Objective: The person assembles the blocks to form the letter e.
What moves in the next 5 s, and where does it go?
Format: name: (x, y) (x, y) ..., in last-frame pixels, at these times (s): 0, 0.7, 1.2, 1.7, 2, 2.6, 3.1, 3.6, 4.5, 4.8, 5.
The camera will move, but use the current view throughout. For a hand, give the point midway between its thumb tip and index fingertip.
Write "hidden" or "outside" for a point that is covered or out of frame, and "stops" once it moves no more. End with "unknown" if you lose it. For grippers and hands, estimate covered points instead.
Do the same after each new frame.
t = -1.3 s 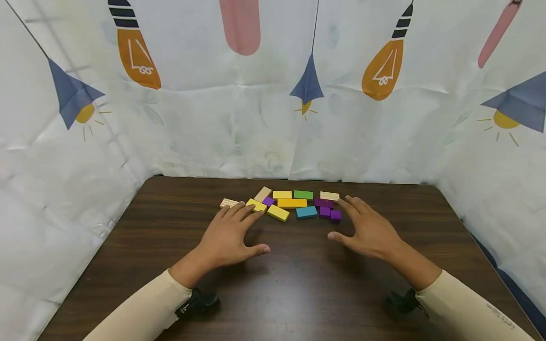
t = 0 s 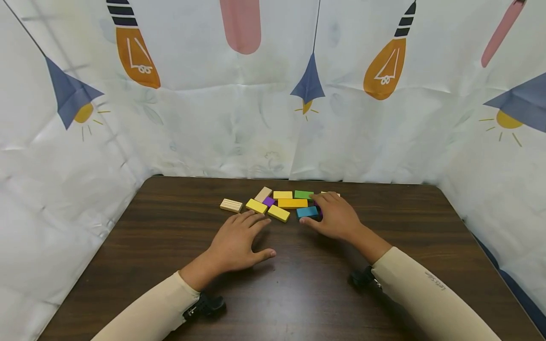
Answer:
long orange block: (293, 203) (293, 203) (293, 203) (293, 203) (293, 203) (289, 203) (292, 205) (297, 215) (296, 237) (294, 243) (291, 246)
left hand: (263, 238) (263, 240) (264, 242) (264, 243) (264, 243) (263, 244) (264, 244) (266, 245) (269, 246) stops
right hand: (298, 209) (289, 207) (286, 205) (286, 206) (285, 206) (285, 207) (288, 208) (294, 219) (293, 242) (289, 248) (288, 251)

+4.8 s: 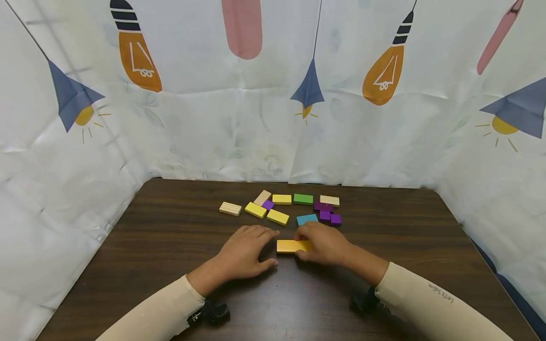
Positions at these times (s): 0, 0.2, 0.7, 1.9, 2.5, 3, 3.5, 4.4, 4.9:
blue block: (307, 219) (307, 219) (307, 219) (307, 219) (307, 220) (306, 220) (308, 220) (321, 236) (321, 246)
right hand: (289, 251) (287, 254) (285, 258) (291, 237) (295, 224) (295, 223) (296, 222) (309, 240) (310, 250)

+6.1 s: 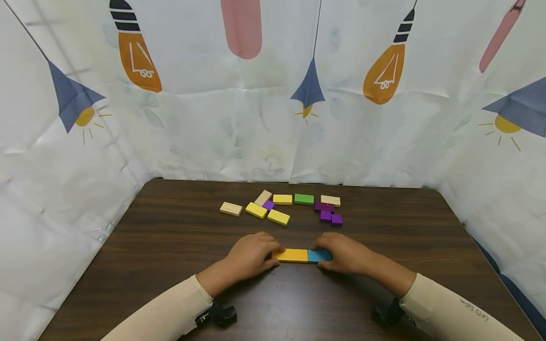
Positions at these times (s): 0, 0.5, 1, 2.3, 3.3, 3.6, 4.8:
dark purple rectangular block: (324, 207) (324, 207) (324, 207) (324, 207) (311, 210) (310, 210) (322, 216)
right hand: (308, 260) (307, 260) (312, 242) (315, 213) (302, 212) (300, 212) (313, 218)

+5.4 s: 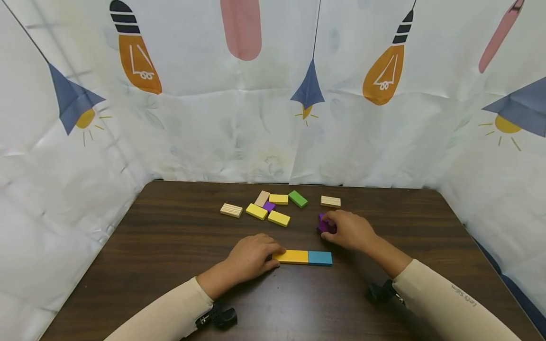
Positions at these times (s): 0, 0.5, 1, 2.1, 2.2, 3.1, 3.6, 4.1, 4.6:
dark purple rectangular block: (325, 227) (323, 235) (324, 237) (325, 242) stops
right hand: (317, 231) (314, 238) (317, 238) (321, 234) (321, 230) (314, 236) (317, 222) (322, 206) (325, 202)

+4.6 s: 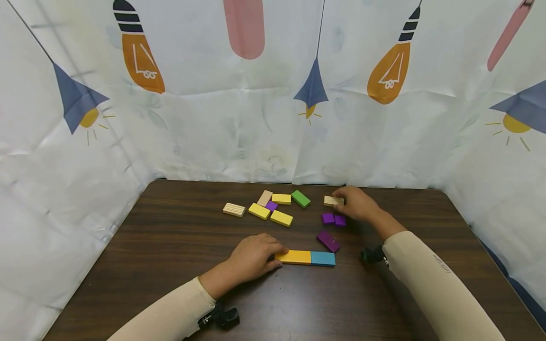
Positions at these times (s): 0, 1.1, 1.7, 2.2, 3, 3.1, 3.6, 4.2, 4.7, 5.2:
plain wooden block: (334, 202) (324, 203) (314, 214) (309, 221) (305, 227) (305, 227) (305, 228) (306, 229) stops
right hand: (328, 202) (318, 204) (308, 217) (301, 224) (297, 229) (297, 229) (299, 230) (300, 229) (296, 226) (285, 222)

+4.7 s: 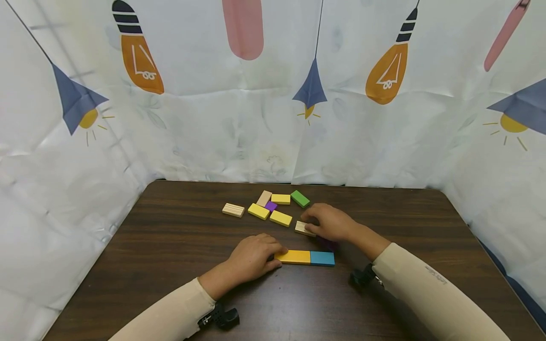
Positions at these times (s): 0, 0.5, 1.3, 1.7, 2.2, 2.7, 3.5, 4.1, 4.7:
right hand: (295, 226) (284, 222) (275, 223) (276, 224) (275, 226) (276, 224) (277, 224) (295, 226) (302, 252)

